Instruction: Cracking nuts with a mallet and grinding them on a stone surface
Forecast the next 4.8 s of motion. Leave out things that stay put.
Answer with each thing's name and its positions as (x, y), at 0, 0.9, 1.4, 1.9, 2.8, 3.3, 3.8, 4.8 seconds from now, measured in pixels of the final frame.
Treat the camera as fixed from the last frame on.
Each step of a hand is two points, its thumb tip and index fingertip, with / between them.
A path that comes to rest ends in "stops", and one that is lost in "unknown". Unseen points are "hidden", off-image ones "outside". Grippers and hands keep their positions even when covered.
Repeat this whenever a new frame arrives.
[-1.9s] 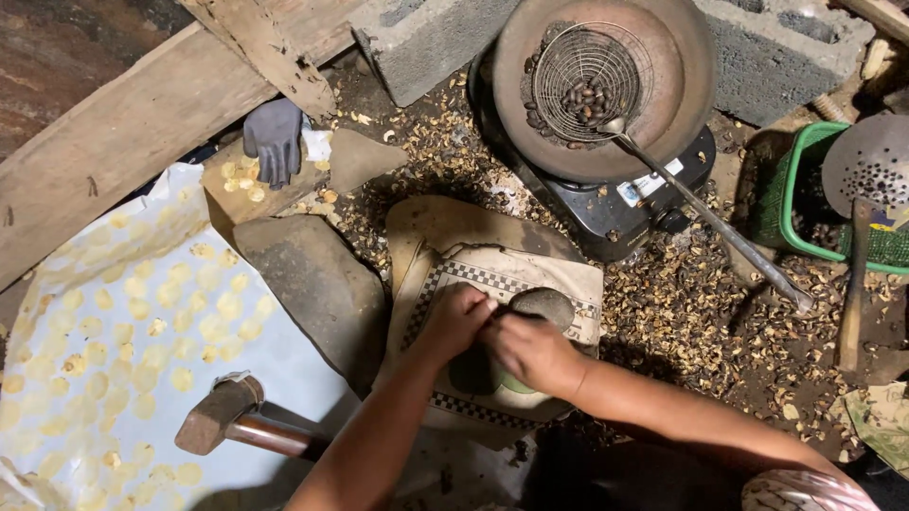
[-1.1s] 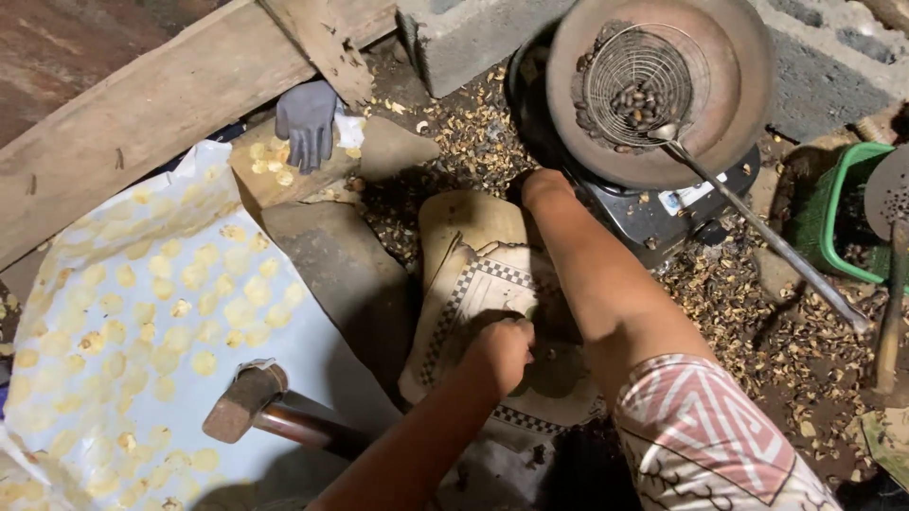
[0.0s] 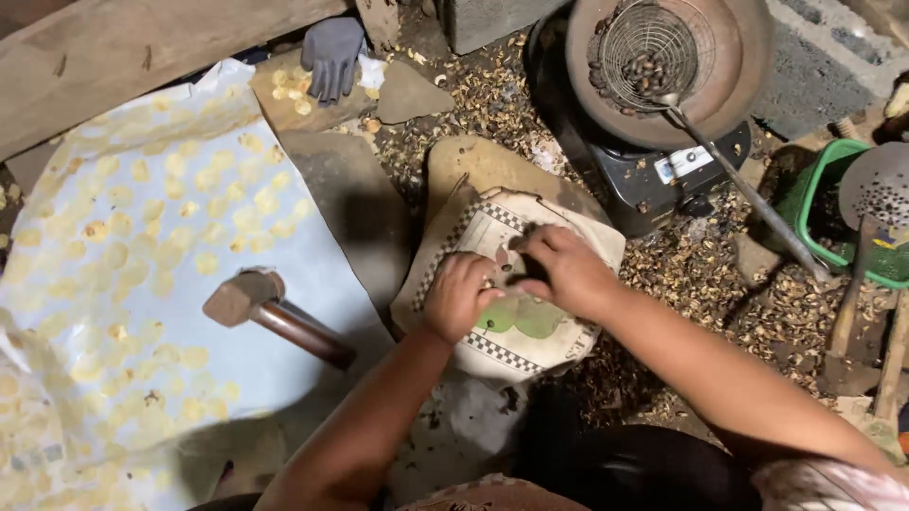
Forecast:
metal mallet with brown handle: (267, 309) (267, 309) (267, 309) (267, 309) (267, 309) (267, 309) (267, 309) (331, 215)
round grey stone: (531, 255) (519, 265) (501, 261) (537, 242) (540, 224) stops
handful of pale nut kernels: hidden hidden hidden hidden (477, 280) (514, 295) (117, 291) hidden
left hand: (507, 295)/(494, 267) (490, 280)/(478, 261) (486, 283)/(480, 261) (470, 284)/(469, 276) (468, 260)/(490, 253) (515, 274)/(535, 277) (99, 282)/(122, 252) (304, 243)/(296, 239)
right hand: (524, 287)/(522, 250) (520, 277)/(529, 252) (501, 276)/(515, 253) (533, 272)/(522, 228) (533, 284)/(541, 277) (561, 272)/(558, 265) (376, 359)/(371, 328) (314, 249)/(323, 247)

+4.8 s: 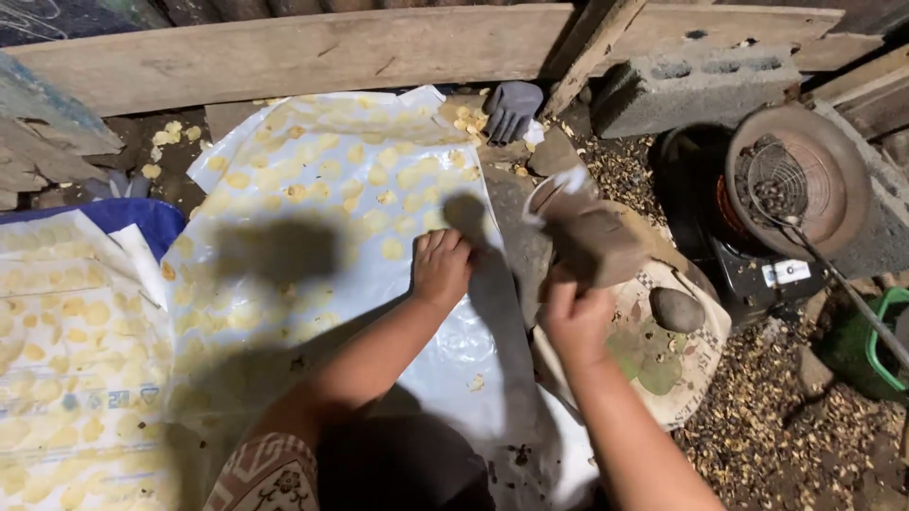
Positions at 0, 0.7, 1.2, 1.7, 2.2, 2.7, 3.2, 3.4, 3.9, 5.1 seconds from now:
metal mallet with brown handle: (585, 248) (501, 257) (496, 256) (508, 252) (496, 230) (472, 248) (469, 243) (475, 241) (520, 251) (460, 248)
left hand: (470, 258)/(467, 253) (436, 270)/(436, 262) (434, 269)/(430, 262) (435, 261)/(428, 256) (426, 279)/(417, 267) (423, 274)/(416, 267) (412, 281)/(413, 270) (412, 278)/(410, 272) (433, 273)/(423, 267) (404, 271)/(388, 272)
right hand: (560, 270)/(556, 270) (491, 272)/(511, 277) (483, 276)/(503, 280) (491, 283)/(512, 289) (486, 254)/(511, 257) (467, 265)/(492, 270) (464, 263)/(488, 269) (471, 265)/(494, 268) (500, 288)/(505, 294) (456, 275)/(482, 275)

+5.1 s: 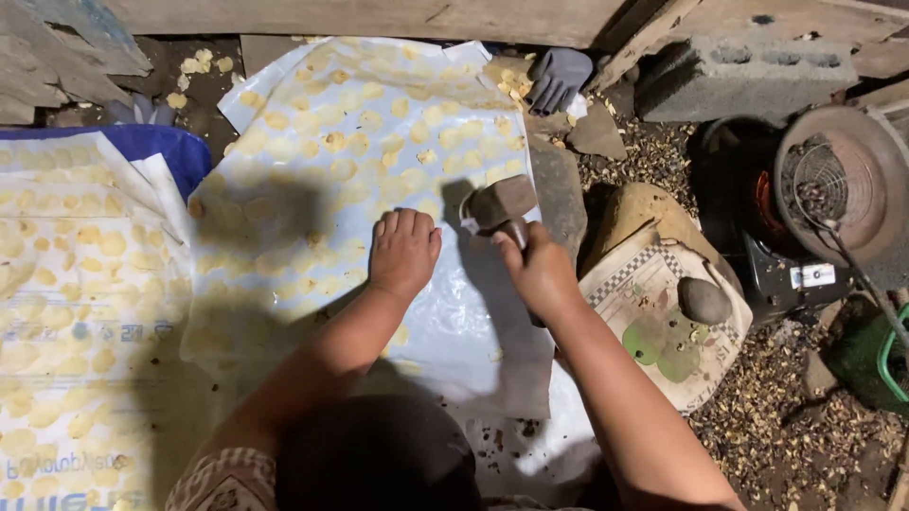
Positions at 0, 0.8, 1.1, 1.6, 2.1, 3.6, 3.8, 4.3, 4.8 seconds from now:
metal mallet with brown handle: (506, 213) (497, 238) (557, 189) (472, 220) (472, 224) (483, 230) stops
long-handled wire skimmer: (831, 226) (831, 226) (831, 226) (831, 226) (831, 226) (831, 226) (831, 226) (844, 249) (864, 265)
left hand: (442, 232)/(426, 231) (432, 245)/(444, 236) (453, 223)/(447, 187) (418, 247)/(387, 205) (418, 252)/(391, 208) (603, 302)/(642, 258) (647, 336)/(658, 282) (668, 358)/(680, 318) (658, 361)/(664, 318)
right hand: (498, 240)/(523, 244) (492, 264)/(516, 266) (536, 229)/(546, 242) (466, 248)/(494, 243) (469, 247)/(492, 249) (675, 458)/(673, 455) (764, 420)/(755, 417) (899, 354)/(888, 381) outside

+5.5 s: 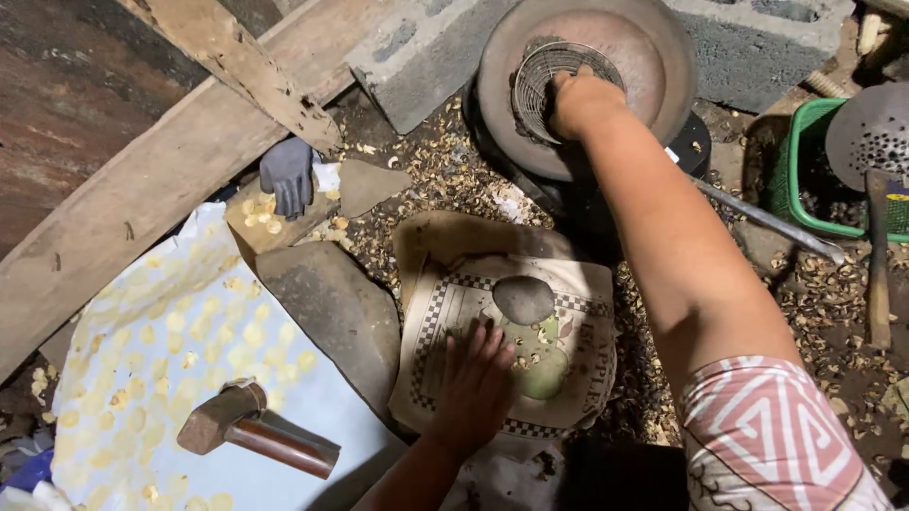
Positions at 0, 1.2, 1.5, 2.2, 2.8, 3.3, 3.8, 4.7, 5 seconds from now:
round grey stone: (523, 299) (487, 298) (514, 331) (516, 333) (474, 354) (486, 341) (458, 345) (442, 343) (444, 339)
left hand: (516, 383)/(511, 349) (476, 363)/(470, 357) (478, 361)/(471, 354) (468, 361)/(457, 350) (448, 363)/(446, 351) (457, 370)/(433, 348) (443, 369)/(430, 370) (464, 382)/(408, 343) (465, 379)/(411, 345)
right hand: (566, 114)/(563, 87) (499, 331)/(472, 299) (510, 366)/(519, 332) (510, 367)/(511, 327) (468, 387)/(464, 350) (484, 369)/(483, 331) (461, 371)/(455, 339) (445, 366)/(435, 329) (447, 361)/(443, 330)

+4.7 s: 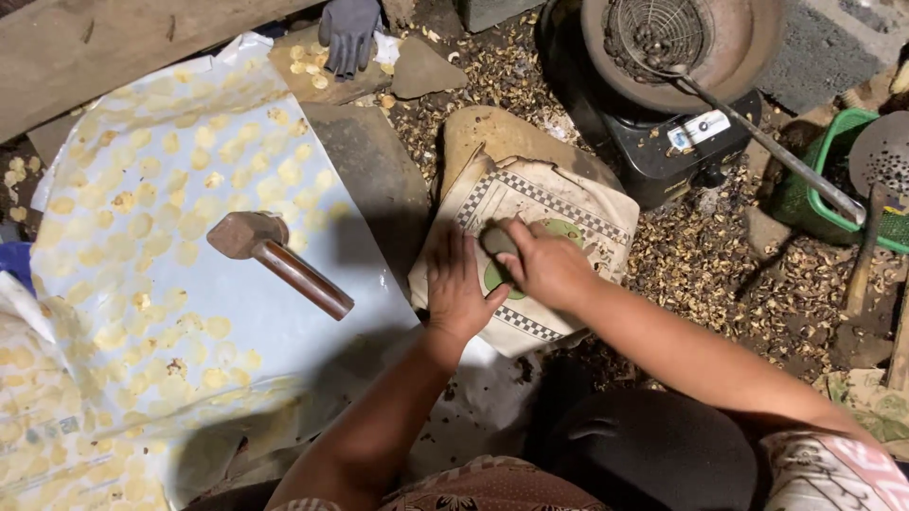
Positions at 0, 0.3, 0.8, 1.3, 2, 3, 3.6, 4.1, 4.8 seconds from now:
metal mallet with brown handle: (268, 253) (268, 253) (268, 253) (268, 253) (268, 253) (268, 253) (268, 253) (262, 219) (250, 230)
round grey stone: (498, 243) (499, 242) (528, 209) (527, 180) stops
handful of roasted nuts: (511, 258) (511, 258) (511, 258) (502, 259) (529, 261) hidden (147, 286) (222, 260) hidden
left hand: (506, 286)/(470, 233) (507, 284)/(472, 235) (508, 285)/(472, 235) (498, 264)/(509, 268) (504, 254)/(498, 260) (471, 250)/(491, 253) (140, 290)/(147, 277) (234, 261)/(232, 253) (181, 266)/(173, 254)
right hand: (505, 259)/(502, 223) (505, 257)/(505, 229) (538, 245)/(513, 212) (499, 257)/(509, 260) (549, 271)/(547, 272) (529, 275)/(524, 256) (332, 272)/(349, 226) (275, 244)/(307, 222) (266, 251)/(301, 236)

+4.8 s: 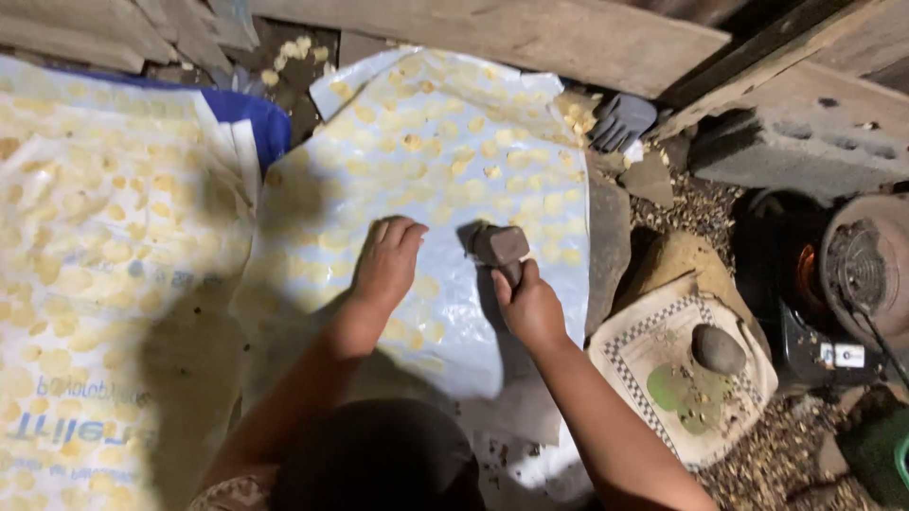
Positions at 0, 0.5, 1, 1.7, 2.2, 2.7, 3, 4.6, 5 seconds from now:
metal mallet with brown handle: (503, 254) (509, 239) (506, 224) (473, 214) (461, 219) (407, 209) (416, 215) (546, 276) (546, 276)
left hand: (423, 239)/(427, 227) (405, 235)/(409, 223) (442, 239)/(438, 218) (388, 256)/(390, 247) (375, 226)/(378, 212) (370, 220)/(357, 188) (380, 249)/(359, 216) (353, 237)/(336, 200) (317, 387)/(374, 350)
right hand: (494, 276)/(521, 279) (499, 265)/(522, 277) (495, 253)/(514, 267) (461, 236)/(489, 242) (458, 242)/(482, 252) (409, 239)/(437, 235) (411, 242)/(440, 241) (590, 317)/(601, 315) (733, 447)/(724, 432)

